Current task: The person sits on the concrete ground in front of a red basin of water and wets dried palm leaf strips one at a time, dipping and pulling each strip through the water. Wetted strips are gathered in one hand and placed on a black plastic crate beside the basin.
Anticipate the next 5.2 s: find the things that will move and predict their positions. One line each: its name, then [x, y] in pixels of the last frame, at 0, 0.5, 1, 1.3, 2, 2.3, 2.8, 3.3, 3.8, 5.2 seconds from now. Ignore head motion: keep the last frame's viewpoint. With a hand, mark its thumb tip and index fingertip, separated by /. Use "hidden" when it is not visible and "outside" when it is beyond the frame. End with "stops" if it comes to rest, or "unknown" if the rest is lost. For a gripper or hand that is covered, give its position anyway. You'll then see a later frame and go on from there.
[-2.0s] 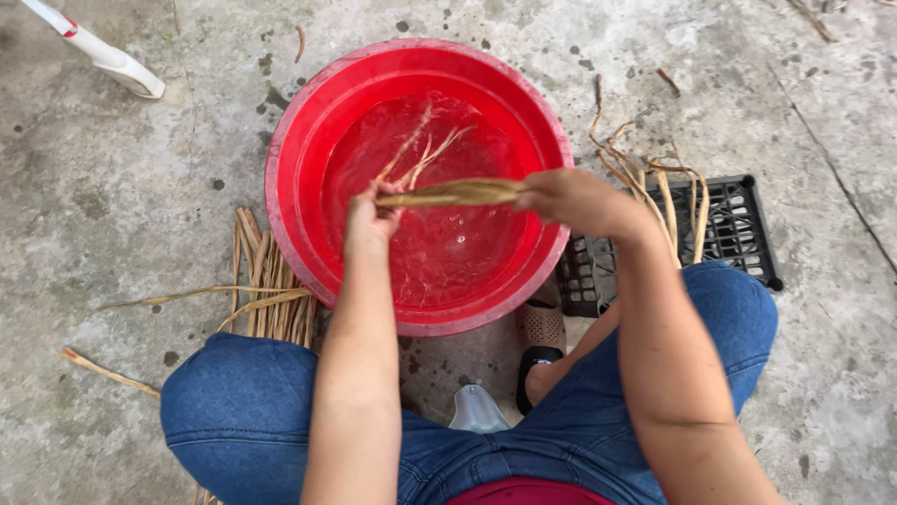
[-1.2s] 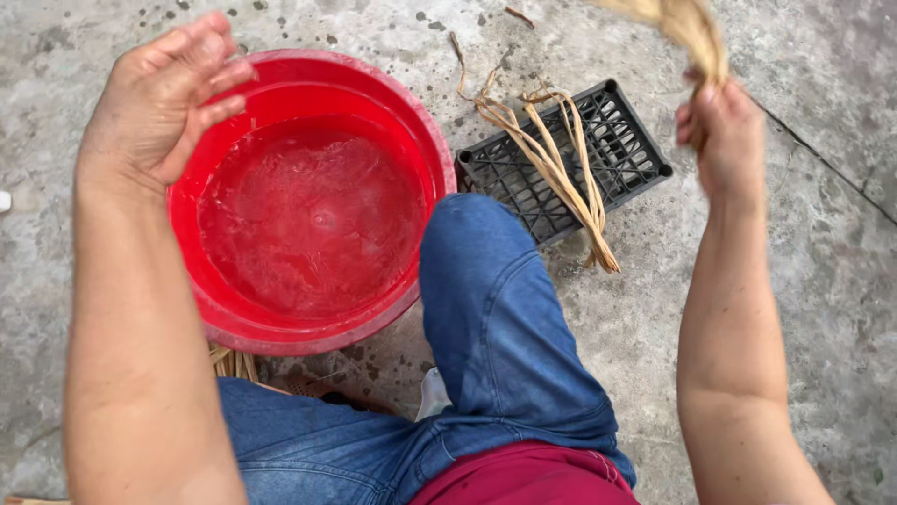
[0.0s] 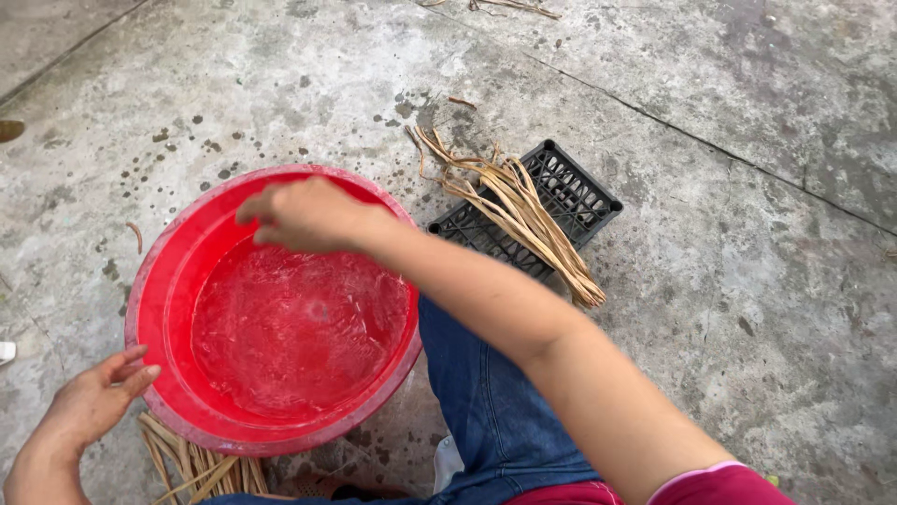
bundle of dried palm leaf strips: hidden hidden hidden hidden outside outside outside outside outside [173, 342]
left hand: [159, 370]/[148, 347] [152, 385]/[138, 364] [156, 385]/[147, 362] [70, 395]/[45, 372] outside outside [213, 497]/[199, 481] [265, 492]/outside outside [162, 414]/[159, 387]
right hand: [266, 241]/[253, 219] [293, 271]/[281, 253] [289, 276]/[278, 259] [304, 268]/[289, 252] [380, 198]/[365, 191] [416, 178]/[399, 173] [458, 179]/[441, 169] [436, 191]/[420, 182] [371, 221]/[357, 208] [255, 284]/[252, 267]

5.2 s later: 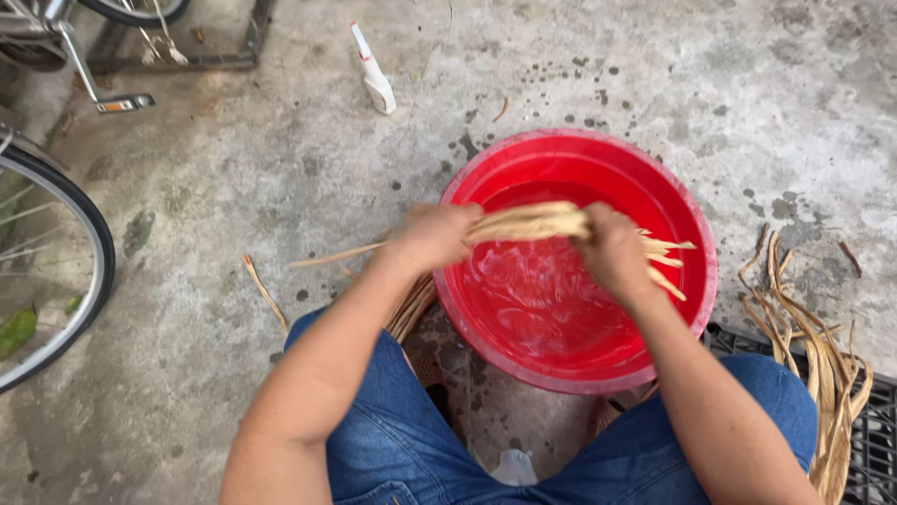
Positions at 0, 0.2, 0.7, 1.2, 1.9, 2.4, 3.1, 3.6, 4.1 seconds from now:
bundle of dried palm leaf strips: [519, 222] [556, 186] [576, 234] [526, 247] [571, 267] [590, 255] [565, 225] [525, 218] [540, 236]
left hand: [459, 245]/[471, 230] [378, 235]/[375, 234] [385, 261]/[383, 234] [450, 338]/[456, 308] [442, 334]/[446, 306] [447, 304]/[450, 275] [450, 296]/[453, 268] [450, 305]/[454, 276] [462, 322]/[462, 301]
right hand: [574, 233]/[586, 222] [665, 197]/[665, 194] [582, 280]/[623, 258] [516, 304]/[543, 285] [536, 343]/[542, 346] [576, 249]/[566, 245] [567, 266]/[574, 247] [509, 301]/[509, 282] [533, 330]/[536, 321]

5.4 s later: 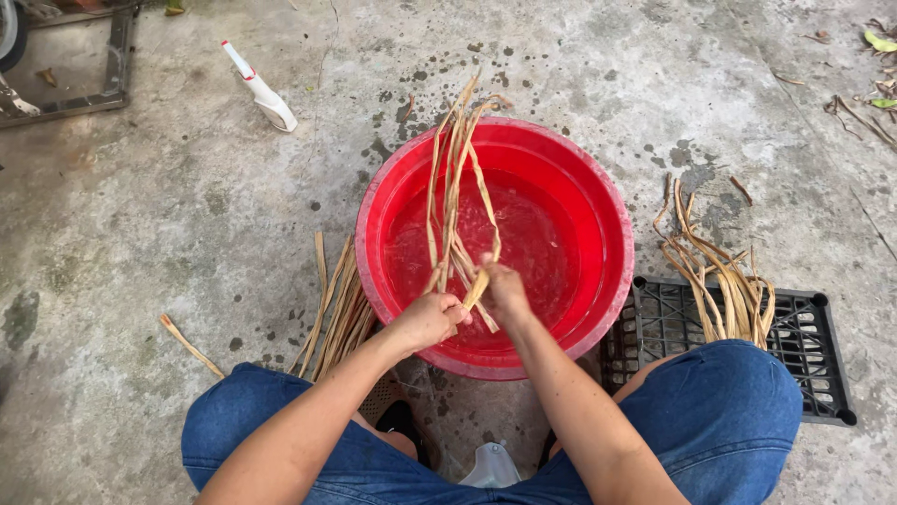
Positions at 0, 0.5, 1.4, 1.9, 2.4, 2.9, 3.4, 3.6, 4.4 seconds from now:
bundle of dried palm leaf strips: [451, 203] [451, 203] [451, 203] [451, 203] [451, 203] [451, 203] [451, 203] [451, 203] [479, 243]
long dried palm leaf strip: [491, 231] [499, 257] [455, 220] [499, 226] [427, 235] [466, 229] [412, 249] [347, 142] [414, 195]
left hand: [462, 309]/[461, 320] [430, 301]/[435, 311] [332, 244]/[345, 253] [444, 296]/[442, 311] [271, 214]/[291, 232] [431, 317]/[432, 327] [297, 239]/[315, 259] [220, 206]/[243, 199] [400, 268]/[412, 265]
right hand: [481, 257]/[475, 272] [534, 232]/[501, 245] [609, 235]/[578, 233] [480, 244]/[470, 258] [583, 243]/[570, 246] [443, 266]/[423, 290] [571, 250]/[560, 254] [543, 247]/[530, 248] [470, 296]/[473, 298]

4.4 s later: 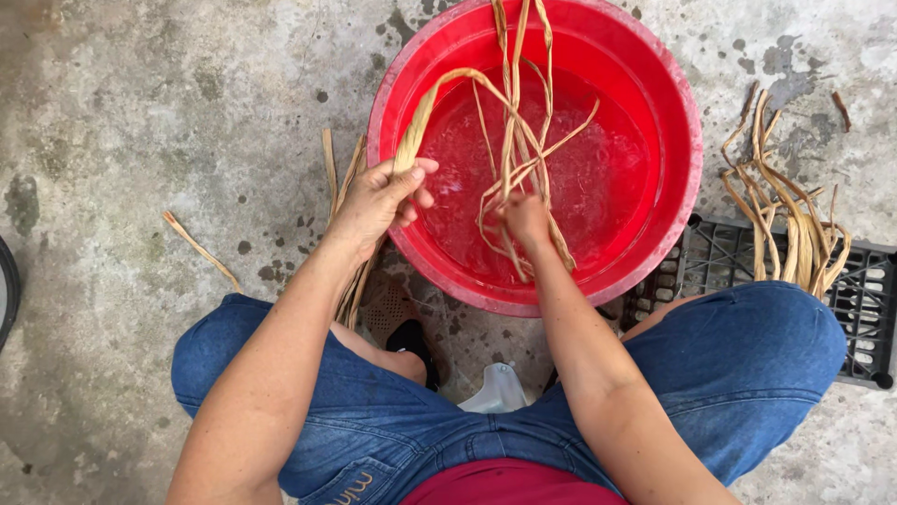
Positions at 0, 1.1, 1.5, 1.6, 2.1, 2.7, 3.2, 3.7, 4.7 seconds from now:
bundle of dried palm leaf strips: [521, 154] [541, 143] stops
long dried palm leaf strip: [442, 81] [509, 105] [472, 100] [478, 122] [441, 99] [306, 67] [397, 93] [416, 127] [293, 82]
left hand: [420, 174]/[434, 171] [471, 213]/[463, 231] [409, 205]/[419, 211] [425, 218]/[440, 218] [393, 189]/[396, 212] [315, 121]/[335, 118] [383, 149]/[402, 161] [445, 195]/[443, 198] [303, 137]/[325, 122]
right hand: [494, 207]/[497, 208] [539, 158]/[532, 168] [606, 150]/[566, 154] [530, 155]/[498, 171] [601, 163]/[584, 174] [466, 233]/[466, 233] [498, 219]/[503, 224] [453, 189]/[447, 190] [533, 182]/[531, 199]

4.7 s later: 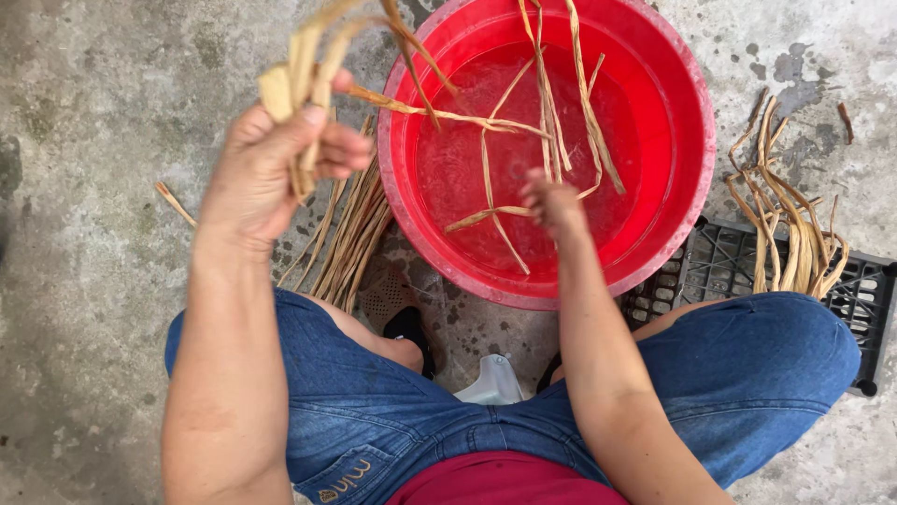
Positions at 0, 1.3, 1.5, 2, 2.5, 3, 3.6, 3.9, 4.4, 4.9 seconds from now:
long dried palm leaf strip: [308, 49] [439, 139] [432, 130] [314, 44] [417, 89] [449, 106] [351, 72] [408, 94] [339, 29] [352, 63]
left hand: [315, 109]/[339, 95] [472, 201]/[467, 219] [444, 187]/[443, 211] [335, 87]/[359, 92] [436, 156]/[438, 155] [443, 180]/[436, 188] [332, 107]/[327, 65] [381, 155]/[395, 82] [303, 67]/[308, 62] [342, 106]/[345, 104]
right hand: [537, 175]/[534, 192] [514, 159]/[508, 172] [565, 153]/[566, 166] [490, 206]/[493, 208] [495, 211]/[491, 215] [453, 171]/[447, 170] [621, 180]/[612, 178] [520, 148]/[483, 153] [544, 178]/[562, 176] [512, 196]/[515, 200]

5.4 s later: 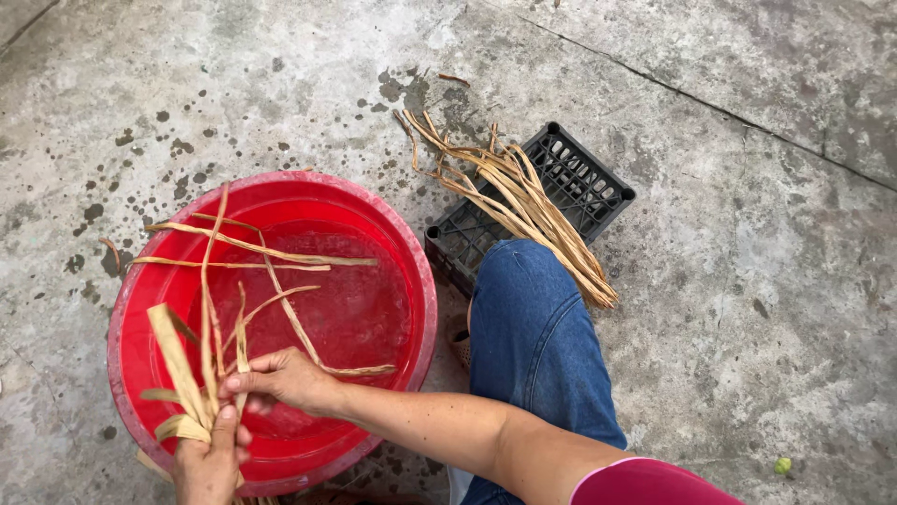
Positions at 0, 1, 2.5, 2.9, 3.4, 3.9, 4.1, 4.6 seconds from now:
long dried palm leaf strip: [179, 372] [12, 501] [168, 407] [213, 368] [252, 380] [124, 422] [20, 482] outside
left hand: [230, 409]/[237, 413] outside [255, 412]/[263, 415] [273, 434]/[278, 456] [267, 442]/[280, 446] [136, 499]/[140, 486] outside outside
right hand: [233, 380]/[226, 389] [340, 353]/[341, 343] [245, 398]/[250, 404] [273, 365]/[271, 370] [281, 340]/[281, 348] [344, 270]/[340, 280] [358, 260]/[352, 269] [354, 265]/[348, 249]

